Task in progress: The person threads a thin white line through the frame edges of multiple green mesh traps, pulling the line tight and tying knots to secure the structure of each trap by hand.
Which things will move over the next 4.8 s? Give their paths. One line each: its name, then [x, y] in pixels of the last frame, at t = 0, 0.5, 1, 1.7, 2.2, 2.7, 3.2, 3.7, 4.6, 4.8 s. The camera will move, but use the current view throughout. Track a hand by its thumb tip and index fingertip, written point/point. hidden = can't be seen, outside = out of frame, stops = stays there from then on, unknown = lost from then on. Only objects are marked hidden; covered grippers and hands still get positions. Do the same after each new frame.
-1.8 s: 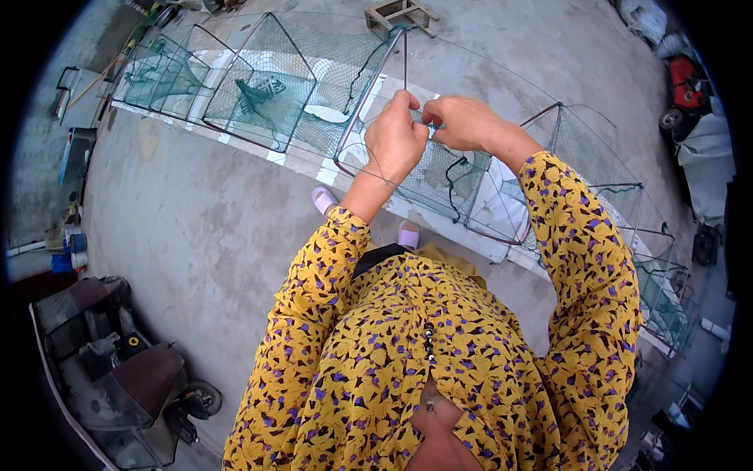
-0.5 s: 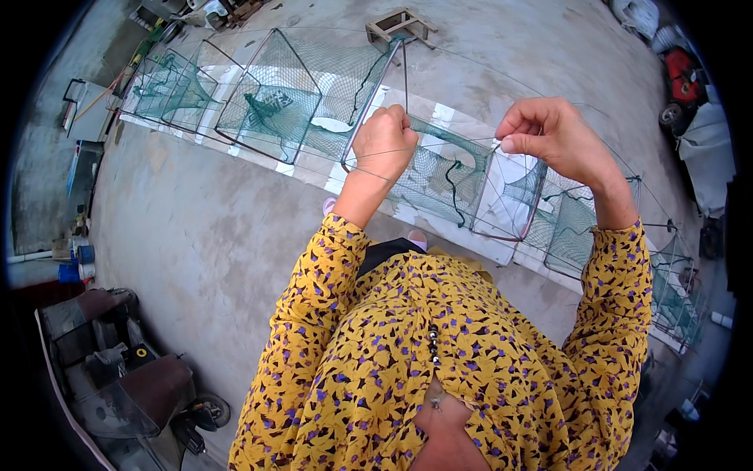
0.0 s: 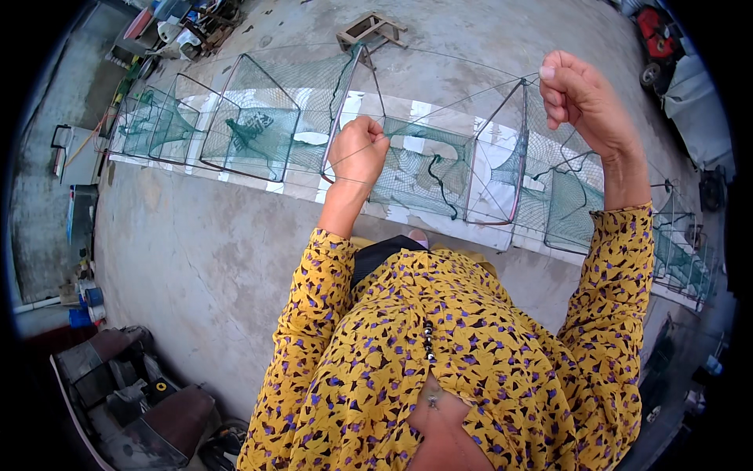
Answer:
thin line with needle: [471, 98] [501, 99] [392, 130] [393, 133] [391, 118] [398, 106] [392, 143] [378, 143] [425, 133] [426, 124]
left hand: [381, 137]/[376, 134] [385, 140]/[377, 138] [387, 130]/[386, 134] [390, 133]/[390, 134] [384, 131]/[378, 124] [381, 129]/[383, 131] [375, 131]/[378, 129] [366, 127]/[368, 127] [394, 133]/[397, 136] [398, 135]/[400, 137]
right hand: [543, 71]/[553, 87] [581, 66]/[586, 77] [406, 132]/[405, 130] [405, 131]/[401, 121] [399, 117]/[401, 110] [382, 76]/[382, 89] [410, 153]/[409, 147] [390, 143]/[387, 133] [441, 129]/[442, 125] [452, 120]/[453, 118]

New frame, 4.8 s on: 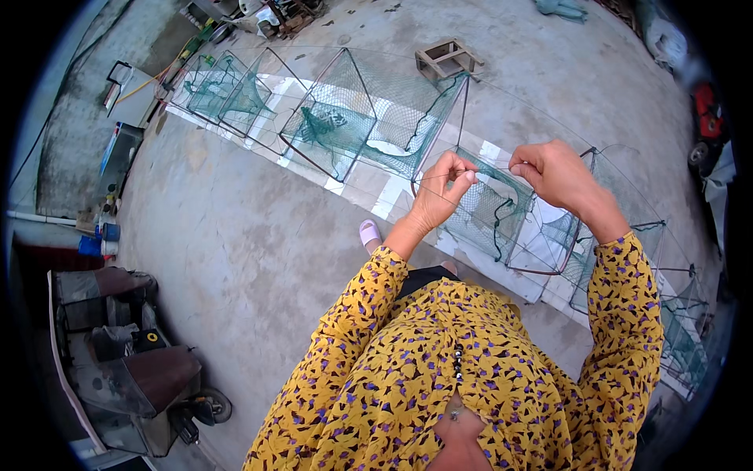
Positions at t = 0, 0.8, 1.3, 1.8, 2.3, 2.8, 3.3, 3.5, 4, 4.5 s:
thin line with needle: [494, 170] [515, 146] [469, 177] [468, 177] [461, 165] [456, 162] [472, 160] [460, 172] [461, 167] [434, 162]
left hand: [466, 172]/[467, 174] [466, 183]/[460, 168] [460, 172]/[462, 176] [465, 173]/[467, 176] [462, 165]/[459, 167] [452, 159]/[453, 162] [463, 165]/[467, 166] [456, 160]/[454, 154] [459, 167]/[458, 165] [460, 176]/[458, 170]
right hand: [519, 173]/[520, 170] [551, 120]/[561, 128] [481, 175]/[480, 175] [479, 175]/[479, 173] [469, 166]/[470, 163] [462, 166]/[467, 169] [485, 138]/[480, 146] [463, 179]/[467, 178] [470, 160]/[478, 166] [426, 141]/[430, 147]

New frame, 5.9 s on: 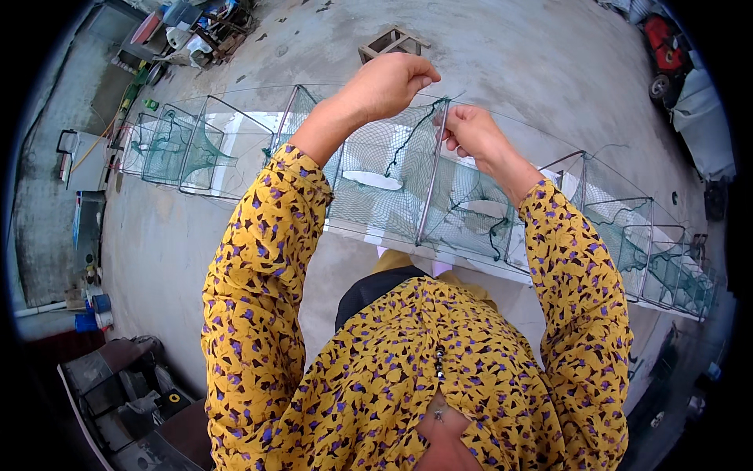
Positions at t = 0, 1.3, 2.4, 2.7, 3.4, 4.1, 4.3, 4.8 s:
thin line with needle: [449, 99] [490, 115] [473, 146] [470, 152] [486, 147] [495, 136] [489, 113] [473, 95]
left hand: [427, 78]/[434, 74] [467, 115]/[467, 110] [462, 129]/[469, 125] [461, 126]/[468, 125] [458, 127]/[465, 126] [464, 132]/[467, 130] stops
right hand: [440, 121]/[438, 130] [508, 94]/[506, 101] [474, 153]/[477, 150] [466, 157]/[468, 151] [505, 141]/[504, 145] [525, 106]/[522, 112] [514, 72]/[514, 79] [476, 44]/[477, 49]

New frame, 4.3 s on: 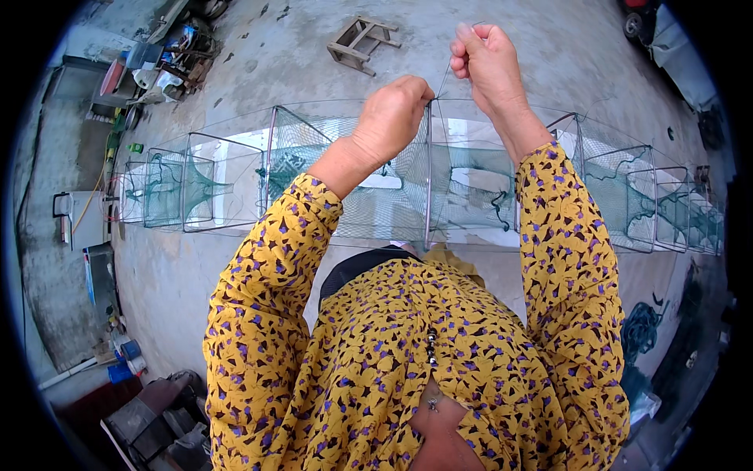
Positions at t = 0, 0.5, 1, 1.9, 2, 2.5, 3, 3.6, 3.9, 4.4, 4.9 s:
thin line with needle: [445, 75] [425, 61] [439, 62] [431, 123] [429, 123] [429, 122] [437, 120] [435, 101] [432, 97] [410, 76] [389, 75]
left hand: [422, 99]/[426, 93] [427, 96]/[424, 95] [423, 94]/[421, 93] [414, 108]/[423, 101] [413, 107]/[422, 100] [411, 106]/[420, 99] [413, 107]/[418, 102] [414, 108]/[417, 106] [415, 106]/[415, 105] [414, 111]/[415, 107] [393, 112]/[396, 104]
right hand: [459, 26]/[462, 33] [414, 8]/[416, 13] [453, 18]/[452, 23] [432, 128]/[437, 125] [430, 129]/[435, 125] [429, 129]/[439, 121] [444, 122]/[452, 123] [449, 63]/[448, 70] [430, 43]/[433, 50] [400, 31]/[404, 34] [379, 28]/[382, 35]

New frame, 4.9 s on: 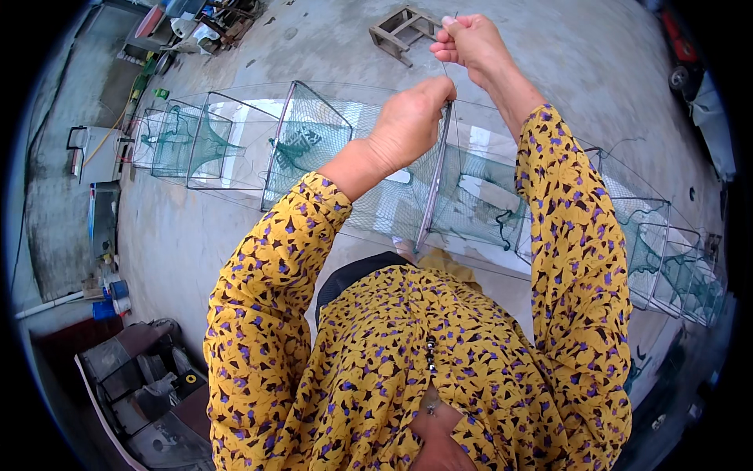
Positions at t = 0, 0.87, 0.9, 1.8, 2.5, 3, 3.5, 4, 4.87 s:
thin line with needle: [445, 66] [442, 77] [447, 81] [583, 119] [588, 125] [572, 129] [462, 157] [409, 179] [437, 177]
green mesh panel: [301, 148] [301, 148] [301, 148] [301, 148] [419, 187] [415, 194] [414, 198] [411, 200] [393, 195]
left hand: [442, 105]/[447, 97] [439, 133]/[464, 118] [443, 138]/[469, 123] [388, 217]/[389, 205] [409, 177]/[409, 170] [404, 181]/[402, 170] [402, 189]/[401, 183] [399, 176]/[398, 168] [362, 155]/[359, 151]
right hand: [444, 18]/[444, 26] [423, 43]/[429, 49] [428, 47]/[434, 52] [580, 106]/[584, 111] [588, 110]/[590, 115] [571, 113]/[574, 118] [480, 134]/[470, 118] [436, 192]/[416, 186] [446, 173]/[444, 166]

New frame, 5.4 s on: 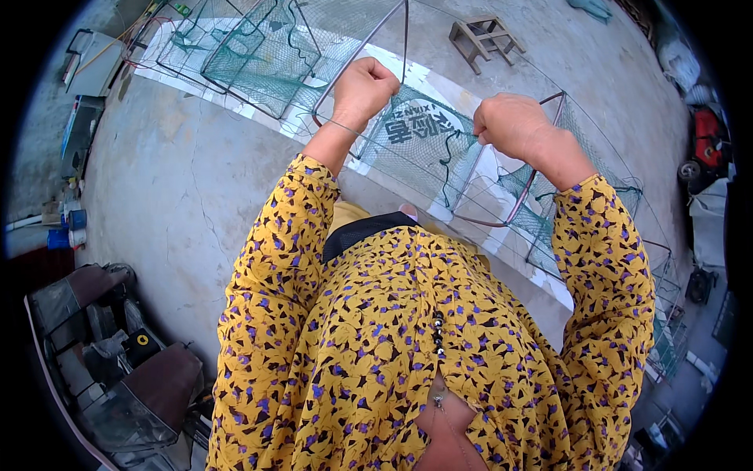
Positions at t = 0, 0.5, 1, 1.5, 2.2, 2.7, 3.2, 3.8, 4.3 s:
thin line with needle: [476, 141] [478, 142] [479, 143] [461, 129] [459, 121] [478, 158] [532, 84] [462, 125] [461, 125]
green mesh panel: [421, 141] [421, 141] [421, 141] [402, 121] [398, 121] [437, 155] [433, 152] stops

